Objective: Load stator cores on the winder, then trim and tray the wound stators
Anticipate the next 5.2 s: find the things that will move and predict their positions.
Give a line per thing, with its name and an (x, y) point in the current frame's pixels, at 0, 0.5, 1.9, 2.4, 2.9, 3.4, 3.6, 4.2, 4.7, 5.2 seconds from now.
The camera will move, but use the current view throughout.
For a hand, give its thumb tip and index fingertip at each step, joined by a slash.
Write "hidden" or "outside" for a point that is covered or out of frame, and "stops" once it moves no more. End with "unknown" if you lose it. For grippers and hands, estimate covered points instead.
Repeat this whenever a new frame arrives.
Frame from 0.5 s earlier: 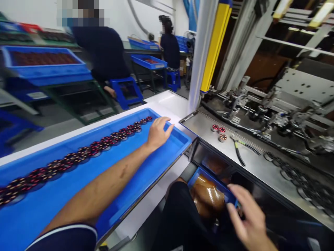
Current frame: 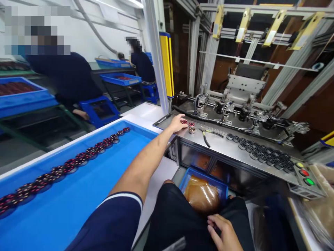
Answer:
red-wound stator: (184, 122) (215, 189) (220, 183) (220, 197) (226, 199) (221, 191) (221, 194) (221, 199) (222, 201) (220, 196)
left hand: (190, 120)/(188, 115) (212, 196)/(214, 172) (224, 195)/(216, 162) (226, 212)/(219, 172) (226, 212)/(224, 177) (228, 209)/(227, 183) (229, 206)/(227, 186) (225, 208)/(227, 189) (227, 213)/(228, 191) (229, 208)/(227, 187)
right hand: (208, 226)/(205, 223) (228, 204)/(226, 203) (228, 222)/(223, 216) (228, 205)/(230, 217) (233, 209)/(238, 204) (231, 198)/(233, 206) (230, 199)/(233, 206) (232, 204)/(236, 193) (234, 198)/(234, 202) (232, 205)/(234, 207)

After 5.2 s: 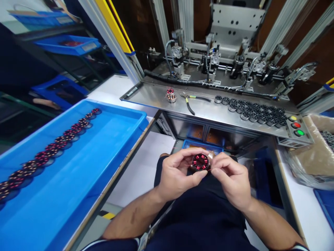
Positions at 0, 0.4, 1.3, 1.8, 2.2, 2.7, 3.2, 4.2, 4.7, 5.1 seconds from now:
red-wound stator: (200, 162) (200, 164) (201, 167) (206, 170) (208, 169) (208, 162) (211, 154) (212, 167) (211, 171) (209, 173)
left hand: (209, 174)/(205, 154) (209, 174)/(205, 156) (205, 177)/(206, 156) (212, 185)/(212, 161) (213, 185)/(215, 160) (216, 177)/(205, 152) (201, 160)/(212, 152) (214, 188)/(208, 165) (213, 182)/(215, 159) (206, 176)/(214, 163)
right hand: (212, 170)/(215, 171) (211, 174)/(211, 169) (215, 172)/(212, 173) (215, 182)/(216, 165) (217, 175)/(215, 177) (220, 164)/(216, 168) (223, 156)/(219, 162) (224, 167)/(221, 177) (218, 163)/(218, 175) (217, 163)/(217, 173)

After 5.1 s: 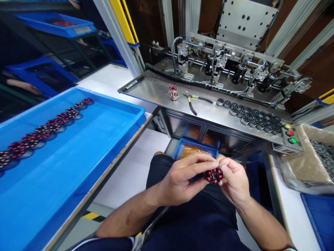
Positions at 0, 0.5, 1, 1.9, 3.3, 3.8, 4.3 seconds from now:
red-wound stator: (214, 175) (212, 172) (215, 171) (214, 172) (220, 177) (213, 178) (215, 191)
left hand: (209, 178)/(222, 165) (207, 177)/(220, 163) (217, 197)/(214, 156) (219, 188)/(214, 162) (203, 199)/(199, 172) (205, 206)/(229, 168) (199, 175)/(222, 212)
right hand: (222, 165)/(220, 175) (221, 165)/(219, 175) (226, 173)/(223, 177) (220, 180)/(226, 166) (230, 170)/(229, 179) unknown

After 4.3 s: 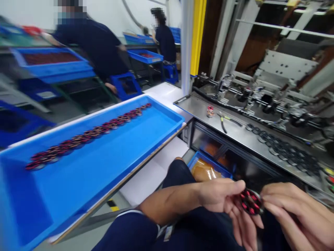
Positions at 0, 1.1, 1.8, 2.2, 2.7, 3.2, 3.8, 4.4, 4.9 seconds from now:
red-wound stator: (250, 202) (260, 188) (262, 182) (251, 172) (251, 183) (243, 178) stops
left hand: (239, 182)/(253, 227) (263, 209)/(258, 171) (258, 195)/(251, 178) (250, 183)/(243, 169) (247, 196)/(250, 182) (247, 191)/(250, 171) (235, 178)/(249, 177) (239, 191)/(252, 183) (244, 193)/(249, 174)
right hand: (264, 208)/(258, 204) (279, 189)/(277, 198) (279, 182)/(275, 192) (253, 183)/(246, 196) (263, 193)/(236, 182) (260, 194)/(263, 177) (252, 182)/(253, 189) (254, 195)/(255, 200) (250, 190)/(252, 195)

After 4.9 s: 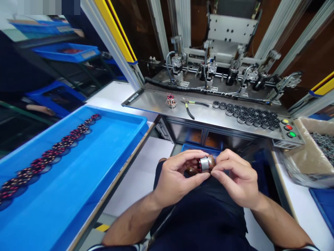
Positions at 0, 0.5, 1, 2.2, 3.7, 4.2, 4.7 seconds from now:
green-and-black wire cutters: (192, 106) (192, 106) (189, 107) (215, 184) (213, 183) (215, 181) (213, 183)
red-wound stator: (204, 165) (202, 164) (172, 155) (195, 155) (194, 162) (197, 165) (197, 169)
left hand: (209, 176)/(207, 156) (202, 174)/(205, 159) (177, 162)/(175, 148) (200, 164)/(196, 148) (195, 169)/(196, 159) (196, 171)/(198, 162) (198, 176)/(200, 167)
right hand: (212, 171)/(213, 176) (212, 181)/(213, 171) (189, 114)/(193, 100) (210, 196)/(209, 169) (216, 194)/(205, 170) stops

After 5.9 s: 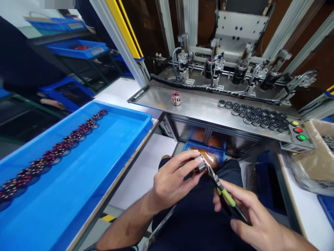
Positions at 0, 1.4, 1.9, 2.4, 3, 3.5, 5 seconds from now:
green-and-black wire cutters: (224, 195) (224, 179) (228, 177) (216, 158) (201, 103) (199, 102) (198, 104)
red-wound stator: (200, 165) (196, 165) (178, 159) (178, 156) (104, 122) (97, 116) (97, 116)
left hand: (200, 170)/(205, 161) (196, 174)/(187, 152) (167, 165)/(180, 140) (170, 169)/(172, 144) (106, 117)/(101, 115) (118, 117)/(112, 114) (172, 108)/(156, 90)
right hand: (233, 222)/(225, 183) (227, 202)/(223, 169) (229, 195)/(223, 169) (217, 169)/(211, 149) (199, 106)/(201, 103) (199, 105)/(201, 102) (197, 106)/(200, 105)

